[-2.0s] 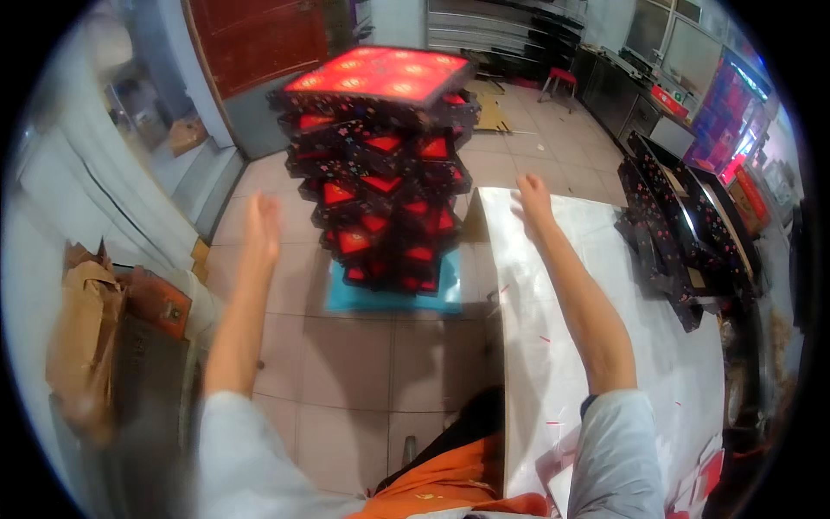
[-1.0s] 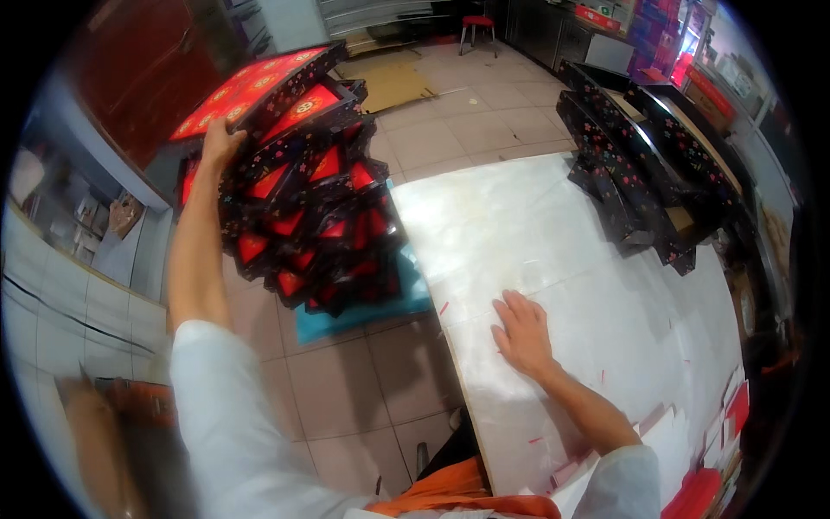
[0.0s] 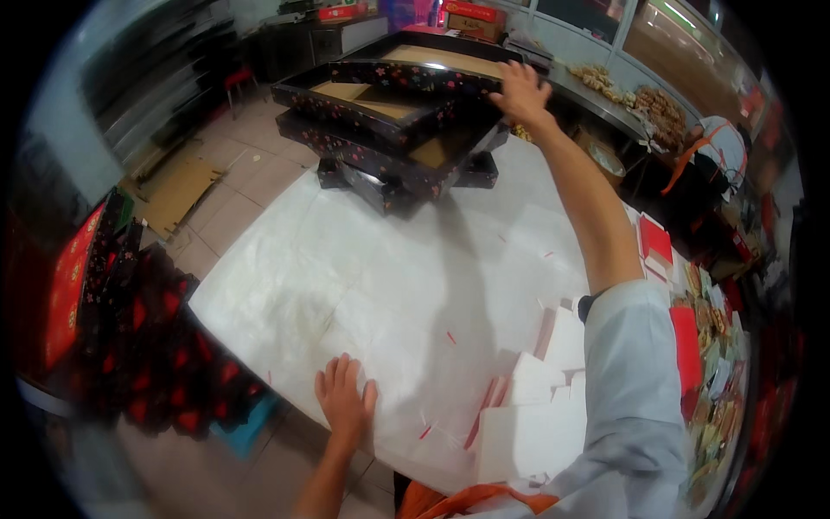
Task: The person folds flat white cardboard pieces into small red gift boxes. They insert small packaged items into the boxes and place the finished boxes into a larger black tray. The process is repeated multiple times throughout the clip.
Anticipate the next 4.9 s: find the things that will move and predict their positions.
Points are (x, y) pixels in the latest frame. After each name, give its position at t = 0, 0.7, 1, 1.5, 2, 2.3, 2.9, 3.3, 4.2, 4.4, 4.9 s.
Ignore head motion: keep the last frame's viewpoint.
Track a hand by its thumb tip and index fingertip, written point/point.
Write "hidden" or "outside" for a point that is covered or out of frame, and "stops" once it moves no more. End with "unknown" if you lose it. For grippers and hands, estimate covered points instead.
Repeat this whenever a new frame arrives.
black floral tray with brown cardboard base: (438, 65) (543, 146) (382, 371) (365, 353) (490, 412) stops
red and white folding gift box: (538, 441) (538, 441) (538, 441) (538, 441) (538, 441) (612, 464) (645, 482) (666, 489) outside stops
left hand: (369, 385)/(355, 366) (365, 376)/(352, 357) (295, 492)/(287, 434) (298, 405)/(283, 388) (481, 444)/(471, 422) (488, 427)/(491, 406) (523, 424)/(522, 407) (502, 447)/(476, 402) (553, 495)/(540, 491) stops
right hand: (495, 97)/(502, 65) (608, 244)/(629, 203) (485, 492)/(492, 485) outside/(448, 511) (583, 450)/(600, 425) (583, 449)/(603, 425) (589, 450)/(610, 429) (654, 445)/(648, 436) (595, 493)/(582, 478) (588, 497)/(577, 480) (577, 500)/(571, 480)

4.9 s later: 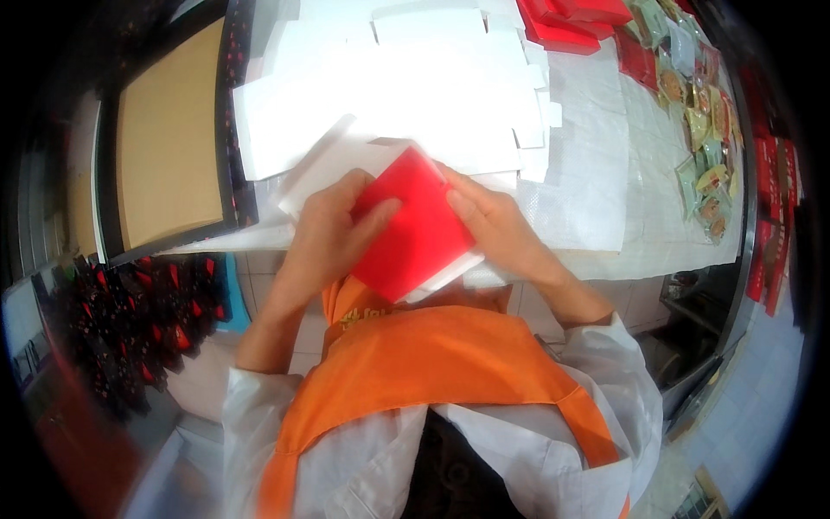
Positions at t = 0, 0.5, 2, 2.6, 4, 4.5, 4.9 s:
red and white folding gift box: (406, 223) (402, 242) (399, 252) (404, 254) (404, 267) (400, 252) (415, 286)
left hand: (395, 206)/(377, 202) (395, 211)/(387, 205) (396, 218)/(399, 210) (399, 222)/(405, 212) (410, 211)/(410, 202) (376, 232)/(334, 176) (369, 263)/(366, 254)
right hand: (451, 194)/(434, 165) (451, 226)/(432, 193) (448, 236)/(425, 205) (452, 242)/(430, 205) (454, 266)/(440, 198) (457, 245)/(474, 173) (475, 238)/(464, 237)

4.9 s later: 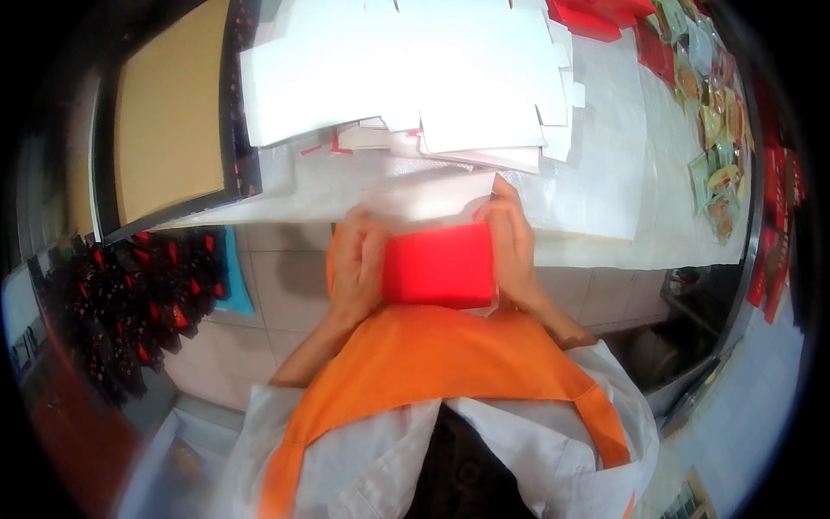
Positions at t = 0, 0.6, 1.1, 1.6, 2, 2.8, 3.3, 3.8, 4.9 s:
red and white folding gift box: (437, 259) (438, 250) (447, 253) (559, 212) (445, 102) (443, 95) (440, 99) (438, 105) (439, 266)
red snack packet: (655, 53) (655, 53) (655, 53) (655, 53) (642, 45) (625, 57) (449, 10) (456, 11) hidden
left hand: (379, 237)/(377, 228) (399, 215)/(399, 208) (402, 223)/(382, 235) (479, 205)/(493, 139) (386, 110)/(345, 61) (387, 124)/(348, 108) (398, 140)/(370, 105) (396, 147)/(371, 107) (382, 243)/(390, 221)
right hand: (492, 215)/(482, 214) (483, 196)/(473, 193) (508, 198)/(476, 201) (623, 133)/(596, 76) (634, 52)/(654, 40) (632, 33)/(635, 10) (490, 20)/(486, 16) (513, 18)/(498, 10) (499, 227)/(491, 231)

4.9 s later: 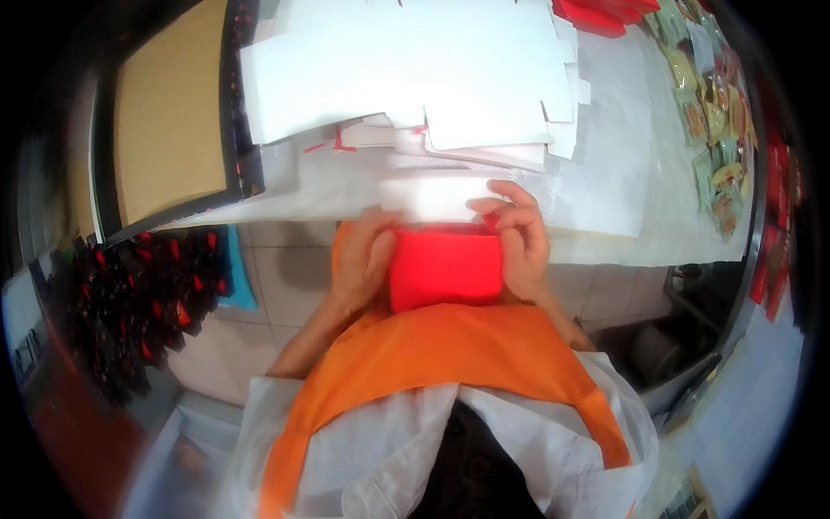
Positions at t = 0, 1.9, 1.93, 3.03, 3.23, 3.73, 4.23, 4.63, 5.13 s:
black floral tray with brown cardboard base: (170, 114) (170, 114) (170, 114) (170, 114) (162, 133) stops
red and white folding gift box: (445, 263) (378, 137) (331, 111) (202, 13) (200, 41) stops
red and white folding gift box: (405, 70) (405, 70) (405, 70) (405, 70) (405, 70) (405, 70) (401, 62) (404, 50) (411, 44)
left hand: (386, 240)/(394, 217) (335, 274)/(377, 114) (305, 237)/(326, 86) (252, 50)/(236, 33) (239, 99)/(225, 77) (271, 104)/(239, 88) (278, 97)/(261, 84) (249, 70)/(242, 67) (271, 101)/(271, 83)
right hand: (504, 223)/(496, 228) outside outside (490, 38)/(482, 31) (491, 42)/(483, 35) (535, 65)/(551, 26) (532, 74)/(547, 37) (536, 67)/(565, 30) (559, 60)/(584, 31)

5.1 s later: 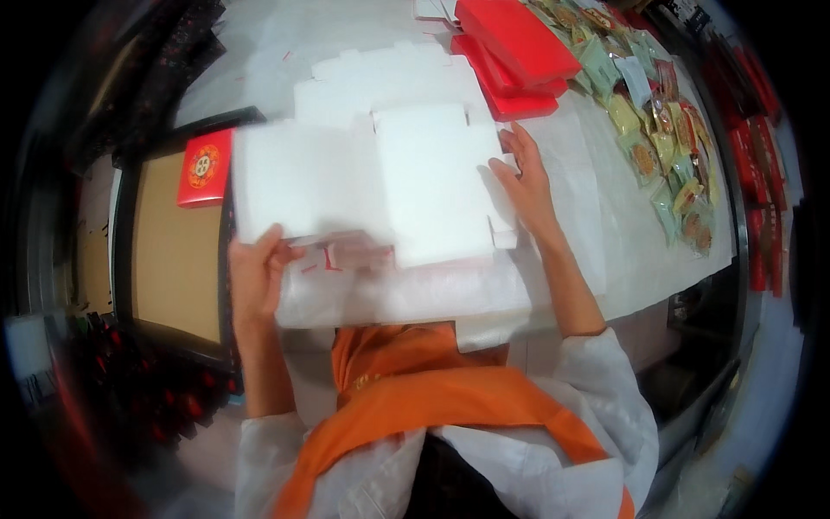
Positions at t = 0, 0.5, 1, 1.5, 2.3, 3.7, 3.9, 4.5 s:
red and white folding gift box: (370, 184) (334, 182) (394, 265) (403, 278) (408, 295) (405, 292) (403, 310) (414, 347)
left hand: (272, 236)/(271, 220) (206, 254)/(211, 241) (313, 341)/(297, 282) (384, 270)/(366, 265) (391, 274)/(378, 273) (365, 250)/(348, 224) (364, 297)/(330, 252) (365, 328)/(359, 323)
right hand: (495, 162)/(514, 125) (508, 167)/(513, 139) (517, 224)/(506, 208) (472, 260)/(448, 230) (448, 261)/(426, 240) (446, 302)/(451, 230) (448, 319)/(468, 244) (463, 309)/(449, 300)

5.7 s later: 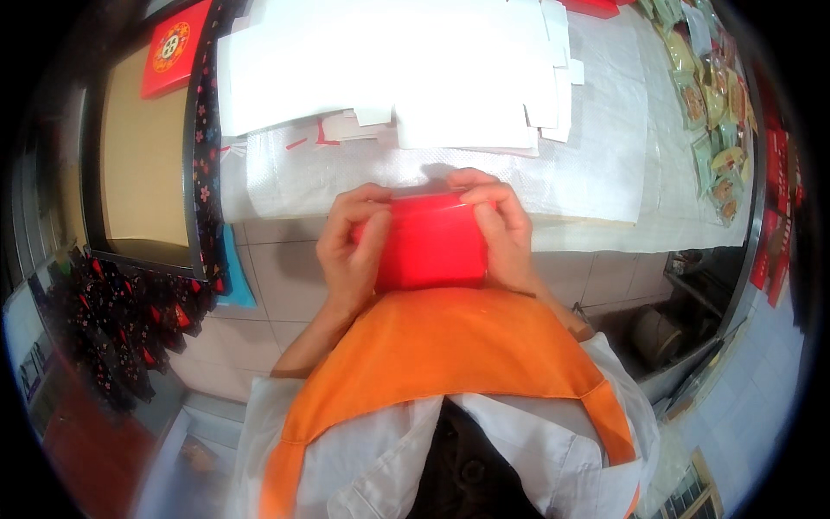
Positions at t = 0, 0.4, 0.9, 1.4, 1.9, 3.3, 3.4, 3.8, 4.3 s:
red and white folding gift box: (428, 240) (432, 240) (466, 207) (368, 98) (399, 99) (442, 150) (447, 190) (431, 242) (429, 255)
pale green snack packet: hidden hidden hidden hidden (605, 57) (448, 59) (440, 103) hidden hidden
left hand: (384, 217)/(385, 213) (389, 224)/(384, 226) (396, 208)/(363, 159) (314, 100)/(284, 71) (339, 100)/(292, 80) (386, 210)/(342, 166) (391, 244)/(361, 191) (376, 235)/(372, 181) (373, 224)/(361, 221)
right hand: (479, 207)/(464, 204) (480, 208)/(458, 209) (580, 169)/(569, 102) (670, 89)/(683, 75) (639, 72)/(616, 41) (522, 121)/(513, 96) (522, 141)/(506, 124) (498, 192)/(485, 193) (495, 207)/(488, 208)

